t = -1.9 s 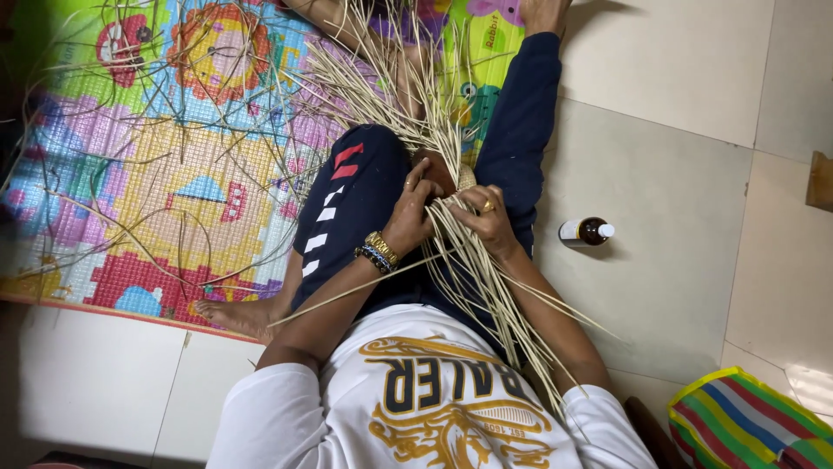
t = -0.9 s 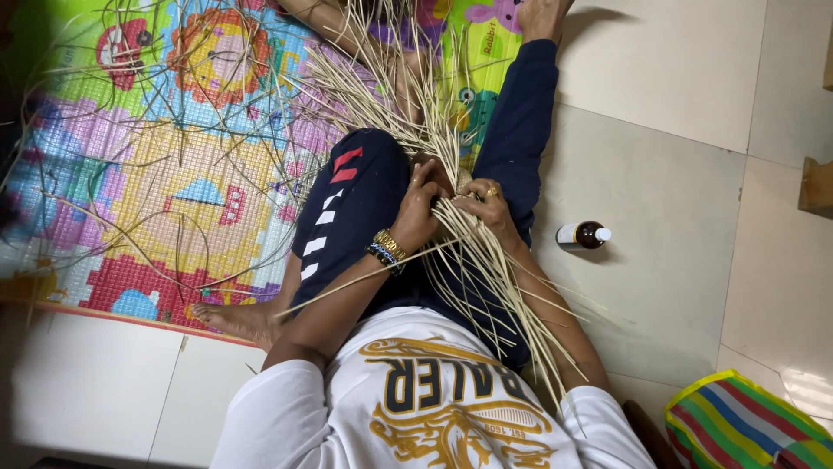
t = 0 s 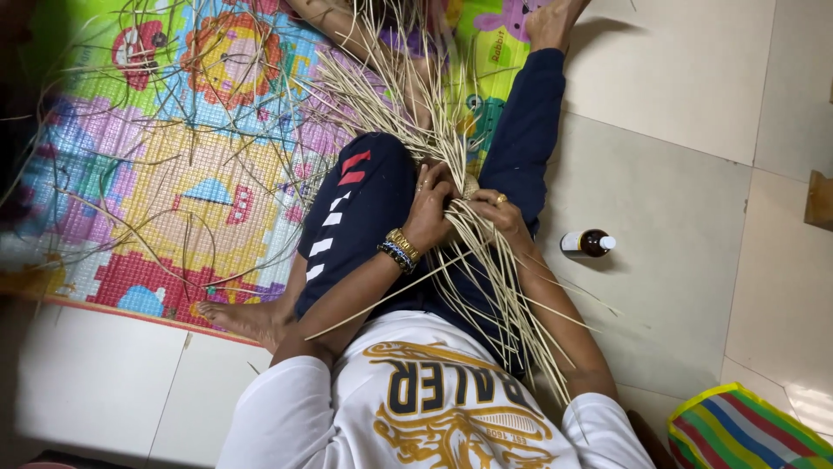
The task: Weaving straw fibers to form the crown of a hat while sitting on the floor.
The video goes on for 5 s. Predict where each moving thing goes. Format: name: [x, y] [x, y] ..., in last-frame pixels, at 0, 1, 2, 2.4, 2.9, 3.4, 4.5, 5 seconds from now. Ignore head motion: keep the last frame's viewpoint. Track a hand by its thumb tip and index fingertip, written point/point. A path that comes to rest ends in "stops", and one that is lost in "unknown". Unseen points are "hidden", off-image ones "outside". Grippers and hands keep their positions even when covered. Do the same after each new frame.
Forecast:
partly woven straw hat crown: [459, 202] [464, 204] [447, 209] [450, 211] stops
left hand: [458, 211]/[456, 197] [461, 215]/[460, 197] [453, 173]/[452, 168] [446, 172]/[450, 164] [435, 149]/[433, 158] stops
right hand: [465, 214]/[464, 204] [470, 199]/[470, 190] [428, 285]/[430, 267] [498, 306]/[498, 298] [512, 287]/[508, 285] stops

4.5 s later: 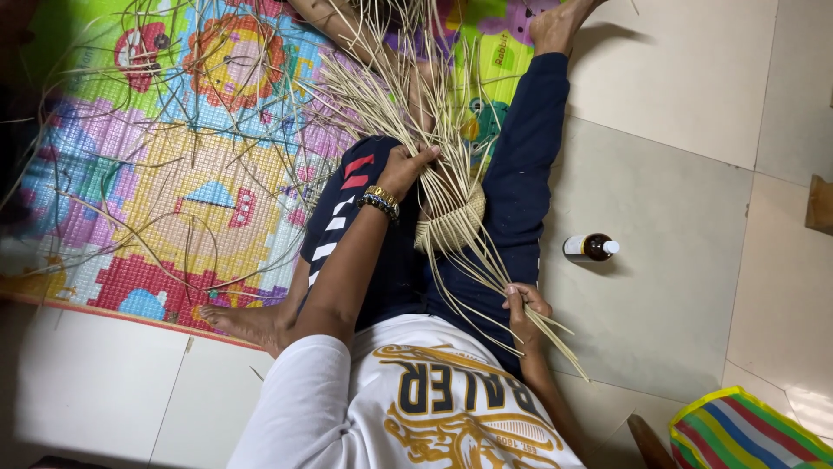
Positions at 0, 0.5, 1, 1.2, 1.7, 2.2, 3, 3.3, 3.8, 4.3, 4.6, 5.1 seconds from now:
partly woven straw hat crown: [449, 216] [450, 215] [450, 216] [449, 217] [450, 219] [454, 216] [452, 219] [458, 223] [470, 204] [454, 215] [452, 213] [454, 206]
left hand: [436, 150]/[434, 158] [437, 151]/[433, 158] [437, 150]/[435, 158] [436, 150]/[434, 158] [435, 154]/[432, 161] [454, 220]/[422, 195] [425, 169]/[419, 180] [446, 205]/[448, 207] [460, 206]/[454, 200] [423, 223]/[423, 219] [425, 218]/[424, 215] [423, 226]/[429, 220]
right hand: [511, 287]/[506, 286] [512, 287]/[507, 285] [511, 286]/[506, 285] [513, 288]/[508, 286] [602, 332]/[611, 335] [548, 234]/[550, 220] [472, 196]/[472, 201] [462, 193]/[458, 196] [449, 227]/[444, 224] [465, 218]/[470, 193] [464, 217]/[470, 193] [436, 221]/[428, 208]

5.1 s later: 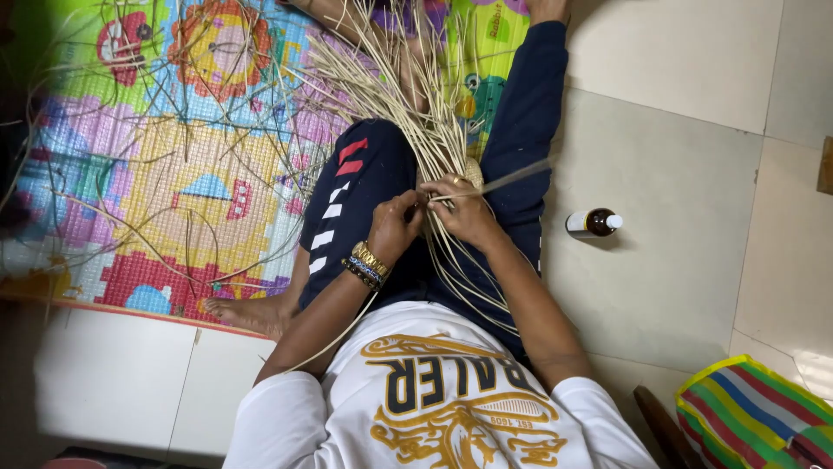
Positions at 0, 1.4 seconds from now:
right hand: [432, 203]/[423, 189] [439, 209]/[435, 208]

